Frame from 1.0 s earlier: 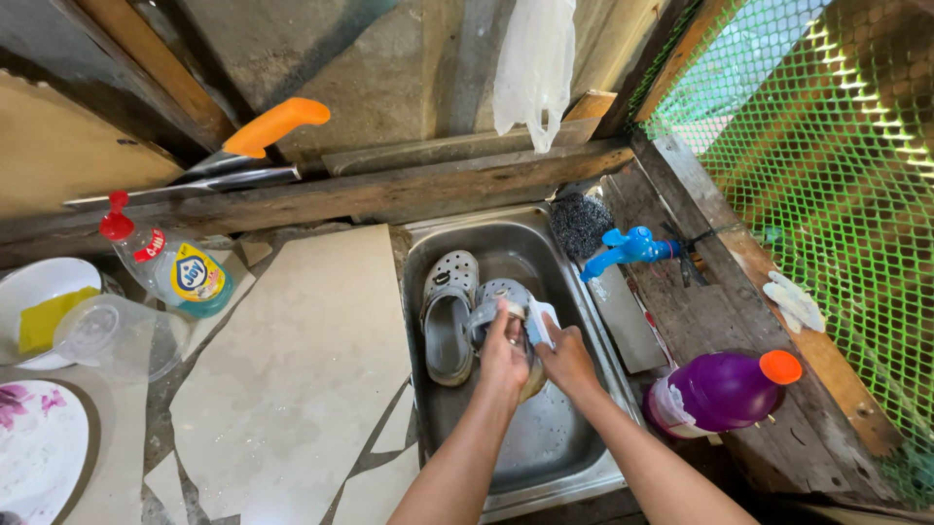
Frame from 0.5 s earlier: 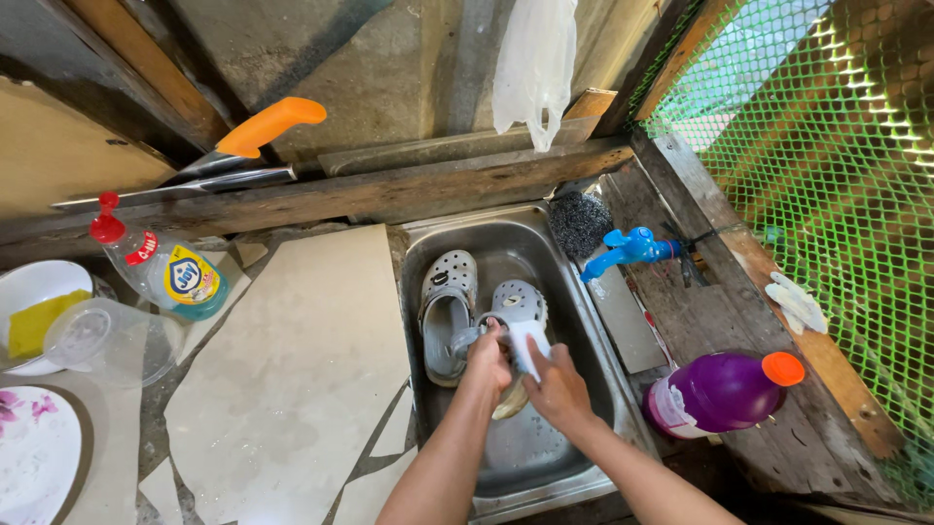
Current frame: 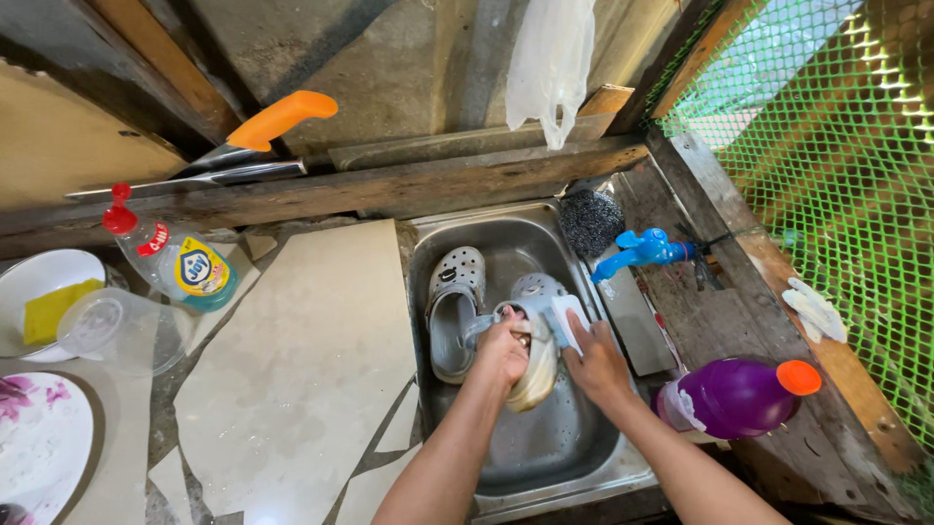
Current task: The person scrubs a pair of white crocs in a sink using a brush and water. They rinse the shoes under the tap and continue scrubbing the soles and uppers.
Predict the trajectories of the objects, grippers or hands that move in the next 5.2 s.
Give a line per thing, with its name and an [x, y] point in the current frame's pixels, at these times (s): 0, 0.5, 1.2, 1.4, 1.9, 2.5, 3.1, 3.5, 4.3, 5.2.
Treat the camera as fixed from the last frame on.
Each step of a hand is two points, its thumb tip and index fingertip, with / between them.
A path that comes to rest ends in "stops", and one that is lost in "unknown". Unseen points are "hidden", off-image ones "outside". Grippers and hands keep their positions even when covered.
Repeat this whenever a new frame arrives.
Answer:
white croc shoe: [533, 338] [525, 340] [526, 345] [527, 357] [529, 359] [527, 348] [526, 307] [513, 310] [513, 302] [507, 319]
white scrub brush: [568, 322] [548, 328] [533, 331] [558, 322] [554, 337] [557, 355] [581, 332] [579, 356] [561, 333] [550, 319]
left hand: [513, 312]/[524, 312] [508, 303]/[517, 306] [522, 334]/[520, 322] [529, 348]/[534, 327] [532, 335]/[524, 329] [490, 332]/[507, 325] [490, 322]/[516, 315] [487, 314]/[509, 307] [530, 313]/[524, 307] [522, 320]/[523, 325]
right hand: [567, 347]/[570, 309] [554, 367]/[552, 324] [540, 366]/[533, 326] [559, 347]/[560, 312] [556, 360]/[557, 328] [562, 374]/[567, 347] [583, 352]/[586, 317] [587, 386]/[584, 341] [564, 364]/[567, 322] [548, 349]/[551, 311]

